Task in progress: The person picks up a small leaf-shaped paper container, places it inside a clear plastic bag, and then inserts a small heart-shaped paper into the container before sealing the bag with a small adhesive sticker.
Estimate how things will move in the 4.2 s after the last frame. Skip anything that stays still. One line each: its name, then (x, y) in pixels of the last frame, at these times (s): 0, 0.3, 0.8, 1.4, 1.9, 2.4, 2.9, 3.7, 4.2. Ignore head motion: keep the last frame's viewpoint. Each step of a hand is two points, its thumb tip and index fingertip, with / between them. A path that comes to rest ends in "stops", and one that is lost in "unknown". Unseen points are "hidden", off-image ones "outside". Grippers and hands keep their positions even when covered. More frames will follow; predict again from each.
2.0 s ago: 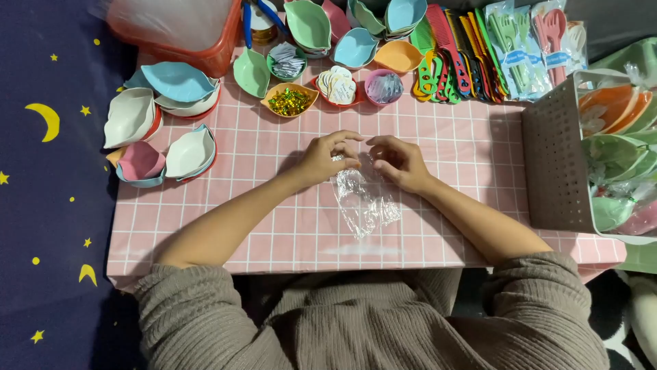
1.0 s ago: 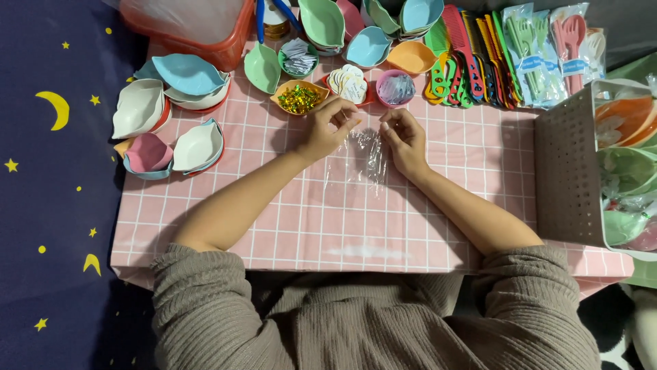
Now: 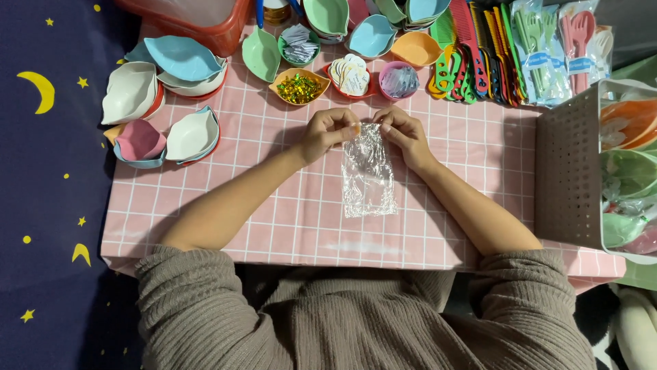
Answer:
clear plastic bag: (368, 172) (369, 181) (374, 170) (378, 165) (376, 167) (374, 167) (365, 171) (368, 176) (387, 184)
white leaf-shaped container: (192, 136) (192, 136) (192, 136) (192, 136) (203, 136) (205, 109) (314, 106) (361, 111) (361, 130)
left hand: (361, 127)/(349, 135) (362, 135)/(347, 147) (363, 123)/(361, 129) (192, 96)/(200, 94) (195, 128)/(188, 105) (177, 78)/(181, 78) (302, 75)/(308, 77) (342, 110)/(343, 91) (342, 143)/(358, 96)
right hand: (381, 124)/(382, 136) (378, 133)/(380, 144) (398, 125)/(401, 134) (396, 122)/(398, 126) (396, 122)/(400, 129) (394, 122)/(399, 130) (388, 129)/(389, 136) (384, 133)/(384, 143) (381, 135)/(380, 143)

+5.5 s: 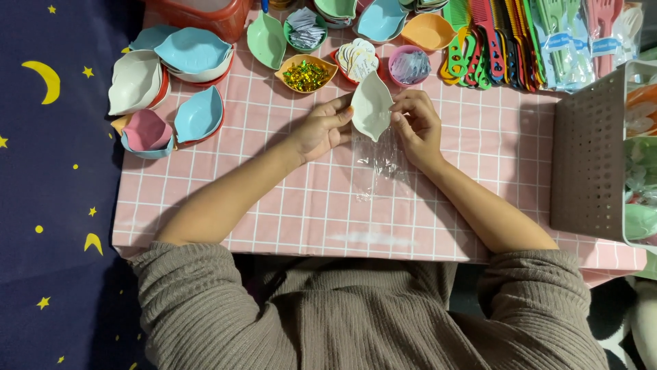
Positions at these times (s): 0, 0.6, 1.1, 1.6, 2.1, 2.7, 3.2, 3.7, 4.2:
clear plastic bag: (379, 159) (370, 166) (362, 157) (353, 154) (356, 154) stops
white leaf-shaped container: (372, 107) (377, 122) (371, 124) (368, 117) (369, 117) (367, 111) (366, 111) (365, 109) (368, 118)
heart-shaped paper tag: hidden hidden hidden hidden (366, 56) (388, 66) (361, 107) (363, 119) (366, 129)
left hand: (354, 108)/(363, 94) (366, 137)/(375, 117) (355, 129)/(365, 100) (352, 124)/(366, 93) (350, 123)/(365, 93) (350, 118)/(358, 84) (348, 118)/(355, 82) (349, 118)/(355, 85) (353, 128)/(362, 93)
right hand: (396, 110)/(393, 108) (389, 120)/(388, 92) (399, 104)/(394, 84) (378, 59)/(377, 55) (372, 57)/(371, 47) (397, 48)/(372, 45) (364, 86)/(342, 53) (386, 59)/(378, 53) (383, 144)/(381, 86)

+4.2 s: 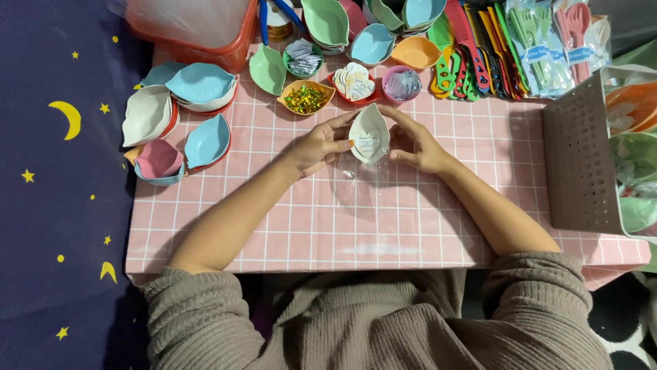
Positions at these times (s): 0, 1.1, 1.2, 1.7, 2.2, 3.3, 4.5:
clear plastic bag: (363, 166) (361, 173) (361, 175) (361, 175) (360, 171) (361, 165) (344, 137)
white leaf-shaped container: (369, 134) (366, 154) (365, 158) (363, 167) (364, 172) (365, 171) (343, 137)
heart-shaped paper tag: (368, 144) (366, 160) (365, 164) (360, 173) (361, 177) (360, 177) (342, 143)
left hand: (354, 145)/(360, 112) (356, 137)/(352, 134) (359, 137)/(354, 135) (363, 138)/(354, 135) (365, 137)/(354, 136) (369, 145)/(376, 135) (325, 113)/(330, 100)
right hand: (385, 156)/(378, 103) (380, 148)/(377, 122) (379, 149)/(375, 127) (376, 135)/(373, 133) (375, 140)/(380, 140) (381, 135)/(387, 136) (365, 162)/(374, 165)

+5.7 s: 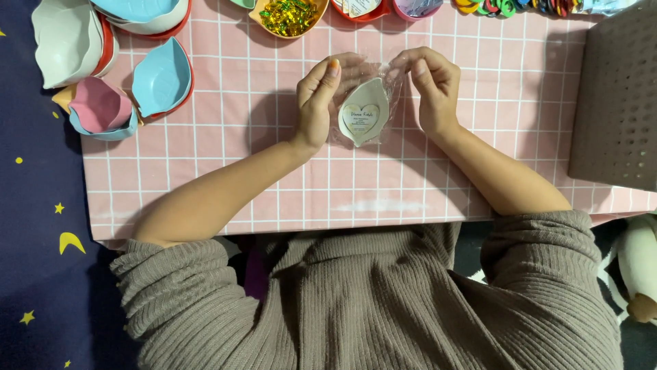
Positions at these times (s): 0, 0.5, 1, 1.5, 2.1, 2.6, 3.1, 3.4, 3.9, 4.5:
clear plastic bag: (365, 101) (366, 105) (362, 108) (365, 118) (367, 113) (364, 117) (365, 121) (370, 125) (370, 116) (366, 122)
white leaf-shaped container: (364, 111) (366, 115) (361, 115) (365, 123) (370, 117) (365, 120) (367, 124) (372, 129) (371, 121) (366, 127)
heart-shaped paper tag: (361, 118) (362, 122) (361, 123) (365, 130) (369, 124) (368, 128) (367, 133) (371, 137) (371, 127) (365, 137)
left hand: (337, 64)/(360, 58) (376, 93)/(370, 78) (362, 83)/(363, 70) (369, 88)/(370, 86) (365, 84)/(368, 83) (362, 81)/(362, 85) (359, 84)/(367, 90) (367, 82)/(362, 76) (373, 90)/(361, 82) (369, 81)/(369, 80)
right hand: (415, 61)/(393, 66) (395, 72)/(390, 87) (392, 69)/(381, 84) (384, 71)/(385, 96) (384, 74)/(374, 83) (375, 82)/(372, 82) (369, 89)/(366, 85) (379, 85)/(378, 97) (389, 79)/(377, 85) (380, 89)/(368, 94)

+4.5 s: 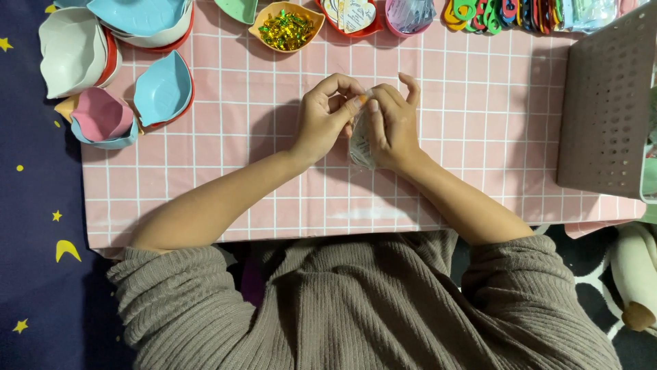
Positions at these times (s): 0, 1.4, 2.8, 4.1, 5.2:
clear plastic bag: (361, 133) (365, 143) (389, 125) (387, 127) (380, 130)
white leaf-shaped container: (361, 138) (366, 147) (390, 128) (388, 130) (381, 132)
heart-shaped paper tag: (360, 147) (365, 154) (387, 134) (387, 135) (380, 137)
left hand: (365, 94)/(364, 93) (365, 97)/(361, 92) (276, 15)/(283, 20) (284, 21)/(291, 11) (361, 89)/(368, 83)
right hand: (375, 102)/(363, 106) (363, 111)/(362, 115) (384, 80)/(374, 100) (380, 82)/(372, 100) (367, 86)/(366, 89)

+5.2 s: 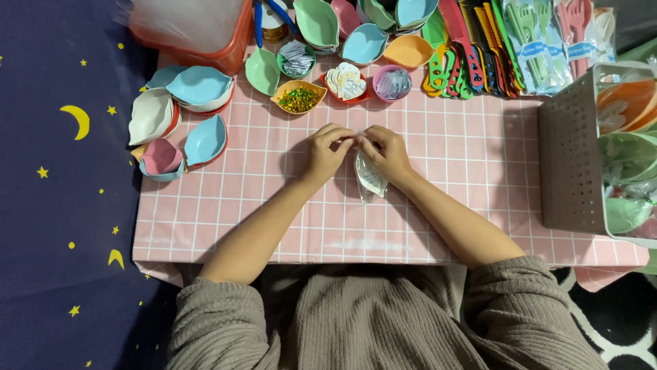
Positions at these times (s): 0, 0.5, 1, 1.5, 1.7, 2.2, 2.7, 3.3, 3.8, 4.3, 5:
clear plastic bag: (370, 172) (369, 171) (370, 177) (377, 181) (376, 180) (372, 177) (360, 164) (354, 173) (349, 183) (348, 178) (352, 175)
white leaf-shaped container: (371, 173) (370, 172) (371, 176) (378, 181) (377, 180) (373, 178) (362, 165) (354, 174) (349, 184) (348, 179) (351, 176)
heart-shaped paper tag: (370, 177) (368, 176) (372, 182) (377, 185) (376, 185) (371, 183) (360, 171) (351, 181) (344, 191) (345, 185) (350, 180)
gold twist tie: hidden hidden hidden (349, 150) (350, 150) (350, 145) (344, 131) (350, 141) (349, 154) (351, 147) (350, 145)
left hand: (353, 139)/(357, 134) (351, 138)/(355, 132) (343, 143)/(348, 143) (346, 151)/(343, 153) (346, 148)/(344, 149) (346, 140)/(345, 135) (342, 130)/(342, 129) (351, 140)/(353, 137) (351, 152)/(352, 141) (351, 153)/(350, 148) (354, 147)/(354, 141)
right hand: (357, 137)/(358, 140) (356, 139)/(355, 142) (355, 150)/(360, 151) (353, 155)/(352, 156) (351, 154)/(352, 157) (353, 149)/(353, 153) (359, 128)/(350, 133) (349, 140)/(355, 138) (346, 153)/(359, 148) (345, 150)/(349, 148) (349, 146)/(354, 126)

